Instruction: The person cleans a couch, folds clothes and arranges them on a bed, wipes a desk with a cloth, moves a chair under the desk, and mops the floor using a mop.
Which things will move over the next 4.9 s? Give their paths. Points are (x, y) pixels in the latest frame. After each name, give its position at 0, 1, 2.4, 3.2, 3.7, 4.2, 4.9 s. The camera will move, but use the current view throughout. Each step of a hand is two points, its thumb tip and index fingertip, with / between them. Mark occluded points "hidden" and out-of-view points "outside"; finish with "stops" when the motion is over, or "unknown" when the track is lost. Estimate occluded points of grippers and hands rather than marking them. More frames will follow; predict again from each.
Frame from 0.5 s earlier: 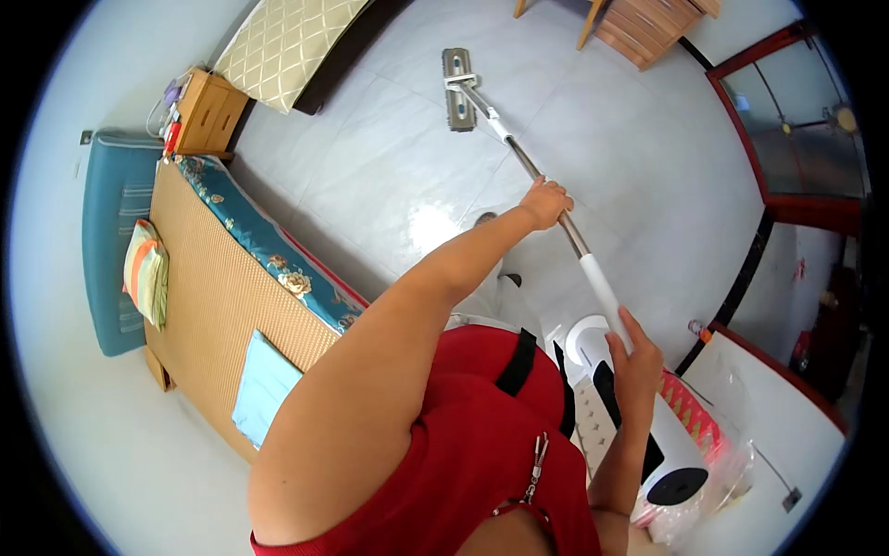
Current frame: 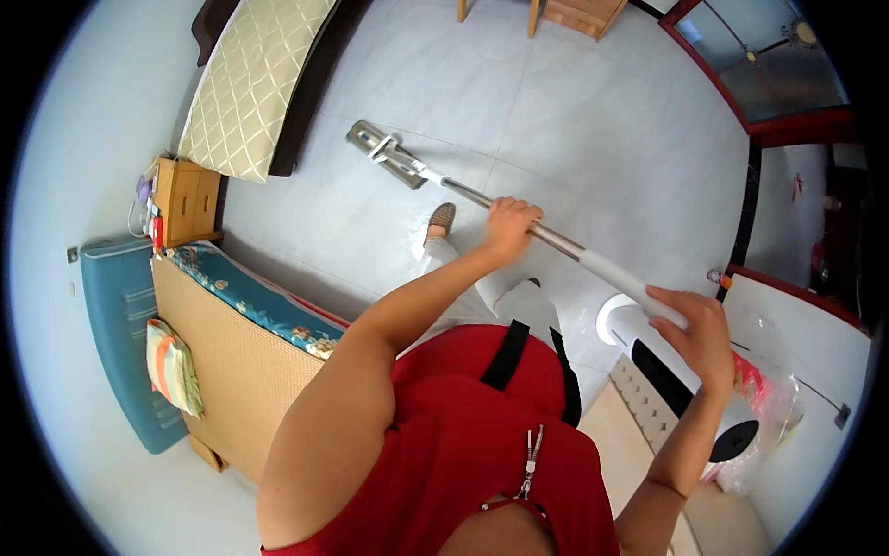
flat mop with white and steel handle: (472, 195) (407, 58) (416, 44) (564, 155) (620, 219) (650, 241) (741, 187)
left hand: (526, 229)/(539, 218) (435, 82)/(440, 77) (419, 80)/(433, 72) (577, 234)/(587, 235) (643, 306)/(648, 303) (678, 293)/(687, 296) (751, 224)/(758, 228)
right hand: (657, 322)/(657, 289) (466, 120)/(472, 99) (424, 104)/(434, 103) (634, 377)/(636, 362) (682, 499)/(699, 464) (769, 430)/(786, 399) (816, 303)/(824, 275)

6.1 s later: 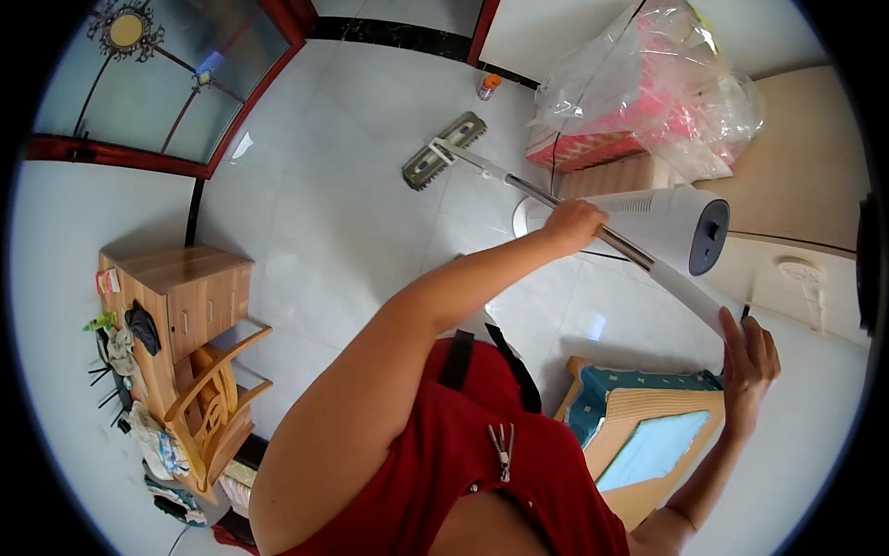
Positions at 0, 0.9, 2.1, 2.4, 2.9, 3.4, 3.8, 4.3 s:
flat mop with white and steel handle: (525, 188) (305, 3) outside stops
left hand: (597, 230)/(598, 226) (347, 42)/(328, 28) (240, 48)/(258, 54) (198, 66)/(218, 72) (184, 100)/(202, 108) (184, 94)/(200, 99) (192, 88)/(207, 92) (205, 87)/(218, 90)
right hand: (736, 339)/(732, 311) outside (280, 4)/(282, 8) (255, 50)/(258, 56) (247, 101)/(247, 103) (241, 94)/(246, 94) (263, 83)/(264, 82) (262, 84)/(262, 79)

